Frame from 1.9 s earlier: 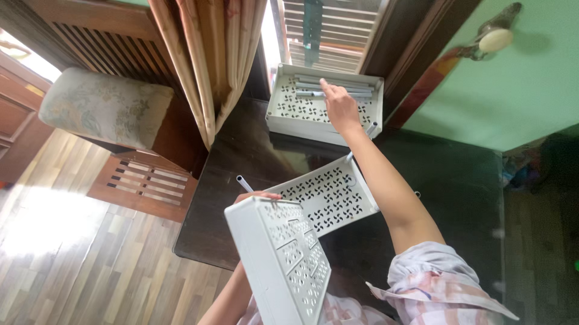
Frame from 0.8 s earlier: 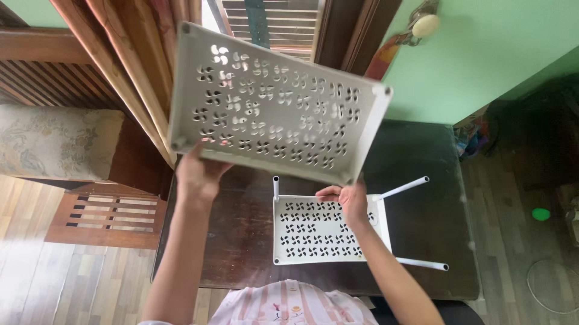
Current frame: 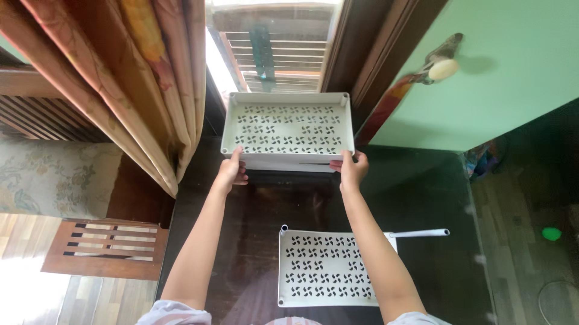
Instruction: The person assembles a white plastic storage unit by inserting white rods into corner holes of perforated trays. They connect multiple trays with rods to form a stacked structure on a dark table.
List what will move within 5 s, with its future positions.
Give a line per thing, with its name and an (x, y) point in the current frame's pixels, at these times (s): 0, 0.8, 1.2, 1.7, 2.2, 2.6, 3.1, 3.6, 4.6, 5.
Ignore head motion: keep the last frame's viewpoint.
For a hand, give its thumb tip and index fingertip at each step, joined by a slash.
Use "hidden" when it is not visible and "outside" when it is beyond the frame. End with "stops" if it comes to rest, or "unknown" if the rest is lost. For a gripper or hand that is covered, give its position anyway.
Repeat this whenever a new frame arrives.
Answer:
white perforated tray with blue ring mark: (333, 268) (332, 267) (295, 269) (284, 279) (282, 273) (291, 263) (292, 274) (310, 254) (307, 257) (302, 270)
white rod: (283, 229) (285, 245) (358, 240) (379, 269) (375, 271) outside (383, 275) outside outside outside
white rod: hidden (429, 307) (377, 299) (323, 292) (319, 287) (317, 286) (315, 285) (339, 299) (331, 306) (331, 319)
white rod: (419, 234) (412, 227) (384, 232) (342, 236) (339, 231) (351, 248) (356, 231) (360, 244) (363, 259) (369, 275)
left hand: (240, 148)/(245, 166) (285, 265)/(277, 244) (277, 282)/(268, 248) (293, 304)/(278, 258) (287, 298)/(272, 250) (280, 321)/(274, 266) (294, 298)/(272, 253) (296, 307)/(302, 268) (288, 312)/(292, 272) (277, 324)/(283, 293)
right hand: (344, 150)/(347, 149) (280, 247)/(276, 247) (402, 323)/outside (319, 279)/(319, 267) (314, 271)/(315, 257) (319, 302)/(313, 316) (305, 279)/(309, 259) (330, 289)/(325, 291) (332, 286)/(324, 306) (321, 309)/outside

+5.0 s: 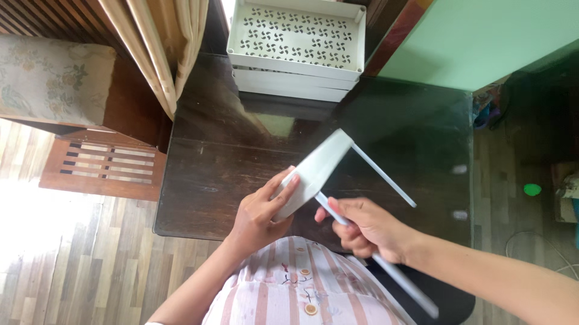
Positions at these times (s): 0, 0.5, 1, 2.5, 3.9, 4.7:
white perforated tray with blue ring mark: (312, 173) (271, 182) (265, 201) (349, 149) (287, 162) (268, 169)
white rod: (375, 254) (441, 155) (410, 9) (320, 19) stops
white rod: (341, 213) (343, 223) (360, 226) (467, 222) (396, 216) (409, 224)
white rod: (384, 175) (359, 161) (363, 157) (466, 127) (374, 105) (370, 89)
left hand: (287, 214)/(298, 179) (243, 178)/(234, 135) (220, 200)/(203, 164) (291, 234)/(268, 171) (306, 219)/(274, 170) (301, 232)/(267, 184)
right hand: (334, 199)/(325, 222) (380, 139)/(388, 139) (460, 14)/(450, 21) (382, 183)/(384, 170) (347, 230)/(342, 208) (347, 238)/(356, 212)

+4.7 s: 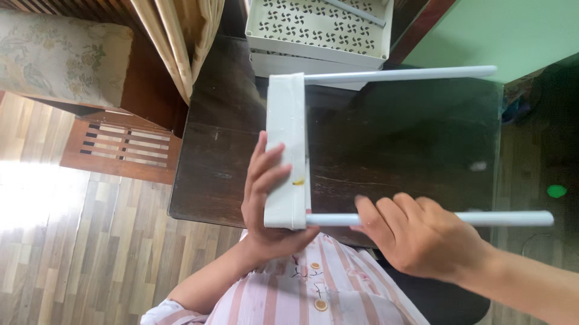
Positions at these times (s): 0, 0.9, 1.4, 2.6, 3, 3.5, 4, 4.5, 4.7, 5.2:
white perforated tray with blue ring mark: (288, 153) (255, 177) (264, 177) (329, 157) (335, 163) (323, 174) (285, 182) (301, 141) (351, 142) (342, 62)
white rod: (430, 218) (369, 76) (341, 12) (341, 12) (341, 12) (341, 12) (341, 12) (341, 12) (341, 12) hidden
white rod: (400, 75) (346, 103) (360, 113) (464, 258) (485, 262) (483, 184) (360, 24) (337, 8) (337, 8) hidden
left hand: (317, 219)/(286, 168) (255, 224)/(234, 198) (264, 226)/(249, 200) (309, 245)/(341, 194) (316, 218)/(321, 195) (289, 255)/(291, 230) (293, 242)/(286, 217) (344, 217)/(340, 206) (378, 219)/(379, 210) (261, 76)/(256, 54)
right hand: (362, 229)/(374, 203) outside outside (388, 259)/(384, 238) (402, 273)/(399, 242) (485, 191)/(465, 186) (350, 30)/(336, 8) (426, 178)/(409, 181) (409, 208)/(416, 205) (419, 102)/(421, 103)

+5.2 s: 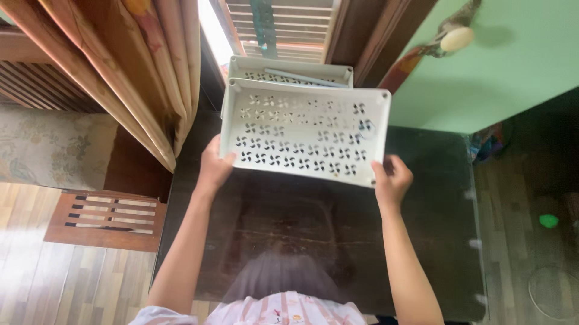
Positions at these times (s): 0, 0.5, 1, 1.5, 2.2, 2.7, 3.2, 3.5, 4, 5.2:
white perforated tray: (289, 72) (289, 72) (289, 72) hidden hidden hidden hidden (328, 217) (312, 203) hidden
white perforated tray with blue ring mark: (305, 132) (292, 90) (296, 90) (290, 103) (300, 237) (299, 243) (325, 157) (337, 131) (316, 143) (304, 196)
stack of white perforated trays: (289, 139) (289, 139) (289, 139) hidden hidden hidden hidden (313, 232) (307, 229) hidden
left hand: (234, 151)/(230, 132) (225, 97)/(224, 88) (203, 98)/(224, 97) (216, 92)/(240, 94) (230, 217)/(252, 219) (235, 225)/(255, 228) (218, 152)/(241, 147) (218, 141)/(241, 133) (218, 146)/(241, 143) (238, 181)/(262, 182)
right hand: (376, 161)/(378, 161) (357, 106)/(362, 108) (390, 101)/(369, 100) (356, 113)/(347, 111) (356, 239)/(346, 236) (356, 249)/(345, 244) (422, 176)/(406, 164) (427, 166)/(408, 156) (390, 170)/(373, 164) (360, 189)/(350, 182)

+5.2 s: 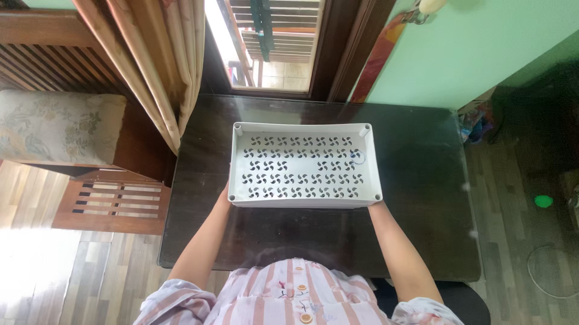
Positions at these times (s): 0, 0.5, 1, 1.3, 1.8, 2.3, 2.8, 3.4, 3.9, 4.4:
white perforated tray with blue ring mark: (304, 165) (303, 167) (289, 109) (290, 83) (290, 71) (301, 101) (298, 196) (293, 198) (292, 193) (292, 193)
left hand: (239, 153)/(263, 155) (229, 181)/(246, 176) (223, 128)/(237, 128) (229, 100)/(240, 108) (212, 82)/(212, 79) (219, 122)/(218, 115) (239, 208)/(237, 203) (237, 207)/(234, 201) (211, 105)/(212, 101) (217, 108)/(218, 103)
right hand: (358, 157)/(348, 152) (366, 187)/(349, 189) (352, 135)/(338, 136) (352, 116)/(339, 118) (365, 87)/(366, 87) (385, 131)/(391, 131) (359, 209)/(362, 210) (349, 211)/(355, 211) (331, 80)/(331, 72) (317, 85)/(316, 80)

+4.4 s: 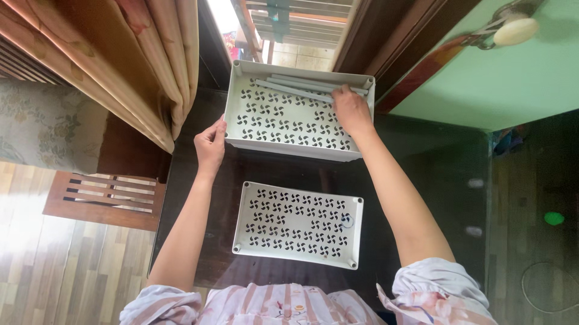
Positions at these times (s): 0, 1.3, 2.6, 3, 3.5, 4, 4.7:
white perforated tray with blue ring mark: (299, 225) (294, 211) (296, 217) (269, 207) (282, 230) (344, 264) (350, 291)
white rod: (302, 93) (396, 279) (368, 271) (314, 283) (282, 324) (358, 311) (369, 255)
left hand: (224, 124)/(225, 116) (237, 220)/(234, 214) (233, 222)/(220, 218) (290, 251)/(292, 250) (267, 269)/(274, 254) (310, 263)/(314, 262) (324, 271)/(333, 271)
right hand: (336, 104)/(335, 98) (364, 253)/(363, 254) (365, 277)/(370, 266) (312, 291)/(316, 286) outside outside (373, 258)/(369, 276)

